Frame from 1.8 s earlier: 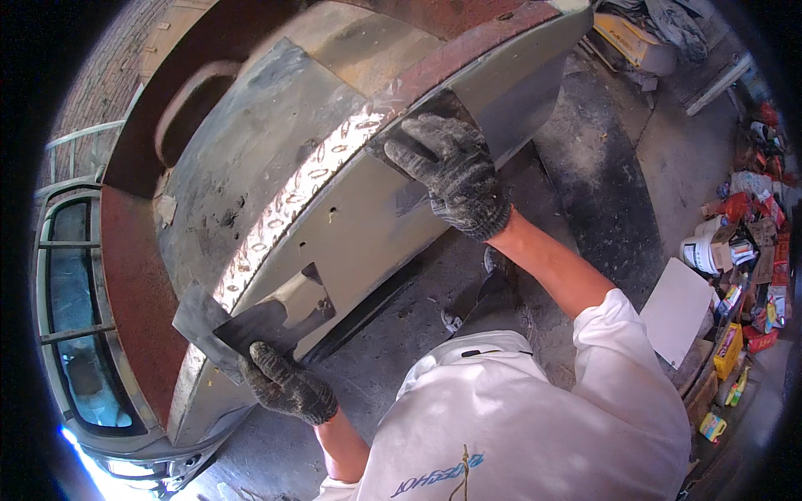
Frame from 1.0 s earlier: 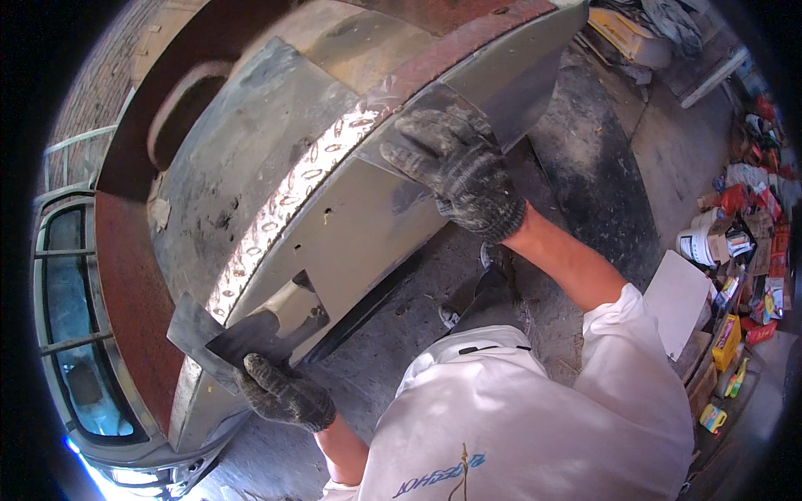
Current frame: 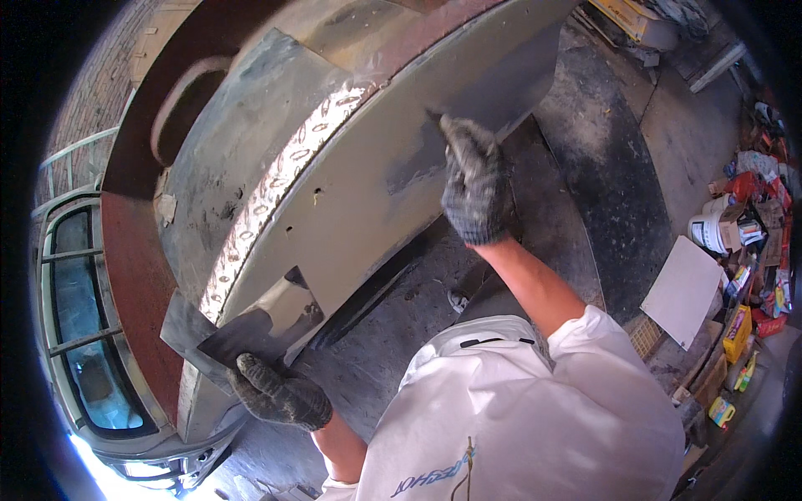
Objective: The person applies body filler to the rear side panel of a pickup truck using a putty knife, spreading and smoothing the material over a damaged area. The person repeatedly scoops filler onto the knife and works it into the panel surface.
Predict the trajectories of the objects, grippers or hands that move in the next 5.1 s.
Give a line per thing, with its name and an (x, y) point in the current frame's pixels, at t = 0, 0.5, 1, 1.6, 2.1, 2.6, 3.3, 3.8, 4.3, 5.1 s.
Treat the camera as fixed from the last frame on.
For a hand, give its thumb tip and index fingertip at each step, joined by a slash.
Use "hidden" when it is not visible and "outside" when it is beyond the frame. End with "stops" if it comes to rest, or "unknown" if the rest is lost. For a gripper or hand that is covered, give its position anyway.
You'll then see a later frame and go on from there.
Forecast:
flat metal putty spreader: (437, 123) (385, 201) (413, 174) (424, 228) (411, 175) (316, 239) (407, 252) (458, 161) (461, 70) (456, 91)
pair of metal spreaders with filler: (243, 328) (235, 337) (259, 321) (239, 336) (215, 350) (213, 345) (310, 309) (306, 220) (219, 229) (245, 267)
left hand: (255, 360)/(235, 356) (240, 369)/(225, 363) (258, 350)/(258, 338) (243, 364)/(243, 355) (218, 378)/(213, 368) (219, 376)/(204, 364) (286, 330)/(295, 325) (304, 242)/(312, 229) (208, 267)/(212, 257) (245, 304)/(224, 291)
right hand: (452, 158)/(440, 132) (384, 232)/(375, 201) (432, 220)/(417, 190) (423, 254)/(415, 234) (406, 195)/(412, 178) (322, 262)/(330, 242) (437, 285)/(434, 244) (482, 223)/(449, 189) (472, 120)/(436, 84) (471, 138)/(438, 109)

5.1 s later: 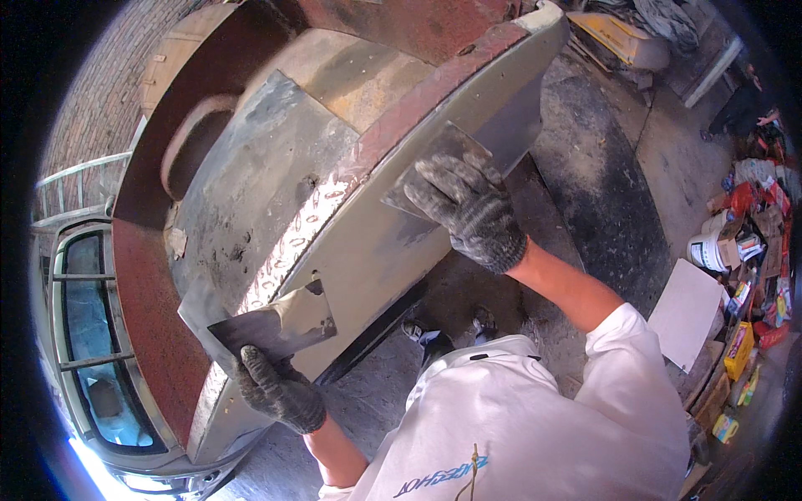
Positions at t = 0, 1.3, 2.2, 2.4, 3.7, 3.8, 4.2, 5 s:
flat metal putty spreader: (434, 169) (405, 175) (449, 135) (444, 134) (430, 148) (434, 151) (454, 191) (454, 129)
pair of metal spreaders with filler: (257, 324) (263, 327) (269, 322) (270, 322) (276, 320) (276, 318) (281, 314) (283, 307)
left hand: (258, 356)/(239, 343) (263, 357)/(251, 347) (265, 355)/(257, 336) (266, 354)/(257, 337) (271, 351)/(271, 340) (275, 348)/(265, 335) (272, 346)/(277, 337) (272, 340)/(278, 328)
right hand: (449, 212)/(416, 190) (416, 223)/(382, 197) (464, 176)/(431, 150) (457, 172)/(423, 144) (436, 194)/(401, 166) (440, 198)/(407, 173) (458, 223)/(434, 206) (467, 167)/(436, 145)

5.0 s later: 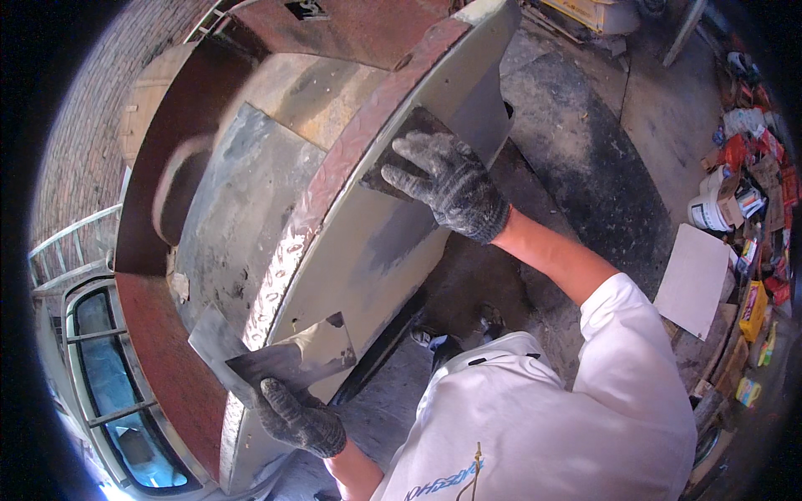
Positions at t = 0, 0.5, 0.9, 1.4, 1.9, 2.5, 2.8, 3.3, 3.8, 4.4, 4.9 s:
flat metal putty spreader: (406, 152) (436, 193) (398, 144) (407, 156) (441, 187) (426, 151) (430, 179) (457, 97) (424, 125) (402, 137) (427, 121)
pair of metal spreaders with filler: (272, 356) (277, 354) (265, 343) (267, 332) (275, 317) (279, 321) (268, 326) (287, 318) (296, 307) (289, 304) (285, 310)
left hand: (267, 388)/(272, 375) (282, 381)/(265, 370) (276, 371)/(254, 358) (273, 363)/(252, 352) (286, 352)/(265, 341) (284, 358)/(268, 346) (279, 358)/(252, 349) (299, 354)/(274, 345) (301, 343)/(286, 337) (292, 345)/(275, 330) (288, 343)/(272, 334)
right hand: (428, 188)/(389, 173) (444, 220)/(417, 210) (429, 180)/(381, 163) (425, 192)/(392, 179) (446, 216)/(421, 205) (440, 191)/(419, 157) (453, 209)/(426, 191) (482, 124)/(459, 100) (449, 160)/(437, 120) (405, 180)/(404, 133) (450, 158)/(440, 116)

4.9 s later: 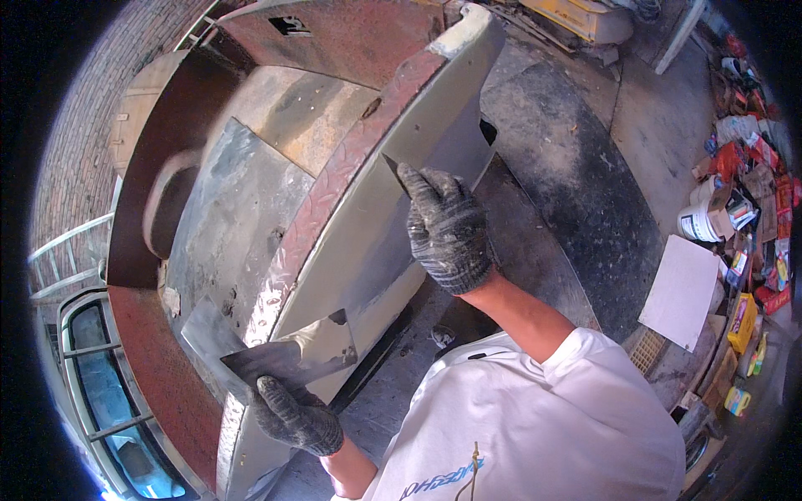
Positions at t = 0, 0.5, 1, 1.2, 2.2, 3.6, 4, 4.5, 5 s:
flat metal putty spreader: (396, 172) (377, 166) (362, 230) (394, 214) (377, 185) (428, 171) (432, 140) (407, 167) (450, 93)
pair of metal spreaders with filler: (269, 351) (265, 351) (262, 342) (258, 347) (273, 366) (282, 357) (289, 348) stops
left hand: (274, 382)/(259, 373) (277, 380)/(253, 372) (268, 374)/(247, 367) (263, 379)/(241, 372) (270, 399)/(271, 385) (280, 390)/(277, 375) (298, 385)/(280, 372) (284, 381)/(282, 364) (299, 382)/(277, 370)
right hand: (421, 209)/(409, 168) (392, 217)/(387, 163) (377, 256)/(353, 223) (417, 246)/(392, 219) (396, 228)/(358, 210) (442, 200)/(415, 189) (453, 173)/(426, 149) (440, 191)/(420, 157) (471, 122)/(440, 106)

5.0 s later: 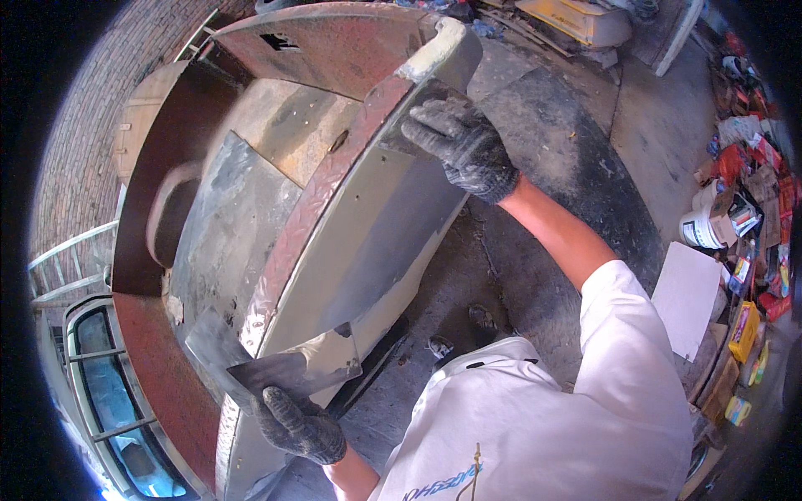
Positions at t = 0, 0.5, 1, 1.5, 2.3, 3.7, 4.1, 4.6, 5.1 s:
flat metal putty spreader: (422, 116) (469, 164) (413, 287) (427, 247) (437, 129) (423, 124) (419, 139) (439, 164) (420, 122)
pair of metal spreaders with filler: (274, 363) (276, 290) (289, 312) (332, 289) (309, 325) (315, 321) (312, 317) stops
left hand: (280, 397)/(261, 386) (276, 324)/(273, 307) (329, 347)/(317, 332) (381, 318)/(372, 309) (327, 351)/(324, 344) (334, 344)/(336, 341) (333, 340)/(335, 340) stops
right hand: (446, 145)/(412, 130) (480, 182)/(474, 159) (426, 286)/(428, 262) (442, 236)/(454, 202) (456, 160)/(426, 150) (446, 160)/(410, 145) (437, 172)/(407, 155) (453, 195)/(423, 178) (444, 158)/(408, 143)

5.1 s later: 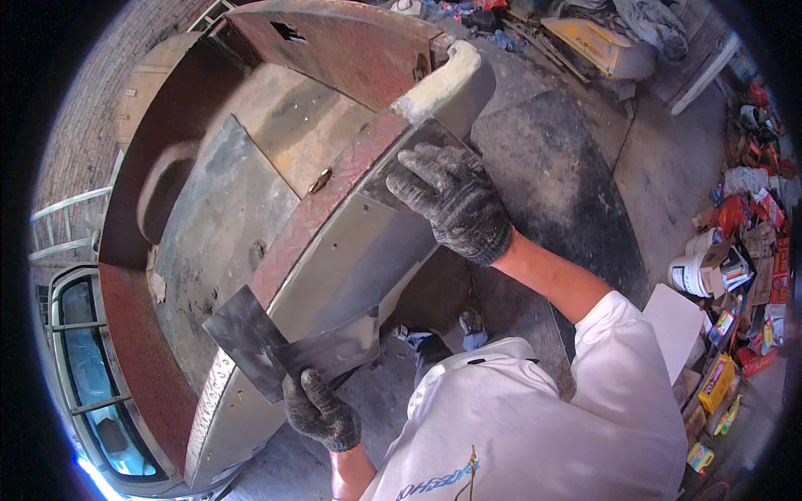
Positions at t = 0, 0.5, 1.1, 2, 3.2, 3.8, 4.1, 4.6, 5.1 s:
flat metal putty spreader: (414, 163) (431, 172) (424, 174) (415, 187) (414, 235) (462, 127) (475, 141) (478, 136) (456, 141)
pair of metal spreaders with filler: (287, 347) (289, 341) (289, 339) (285, 350) (289, 342) (295, 335) (296, 330) (297, 327) (294, 337)
left hand: (302, 373)/(306, 371) (305, 367)/(304, 361) (306, 363)/(310, 365) (303, 376)/(302, 371) (304, 368)/(307, 366) (310, 362)/(317, 368) (313, 357)/(316, 360) (314, 355)/(317, 358) (314, 367)/(316, 364)
right hand: (433, 204)/(397, 185) (452, 211)/(418, 192) (436, 212)/(410, 190) (431, 218)/(417, 185) (429, 263)/(406, 243) (471, 159)/(447, 145) (482, 168)/(457, 157) (490, 166)/(464, 152) (474, 175)/(443, 155)

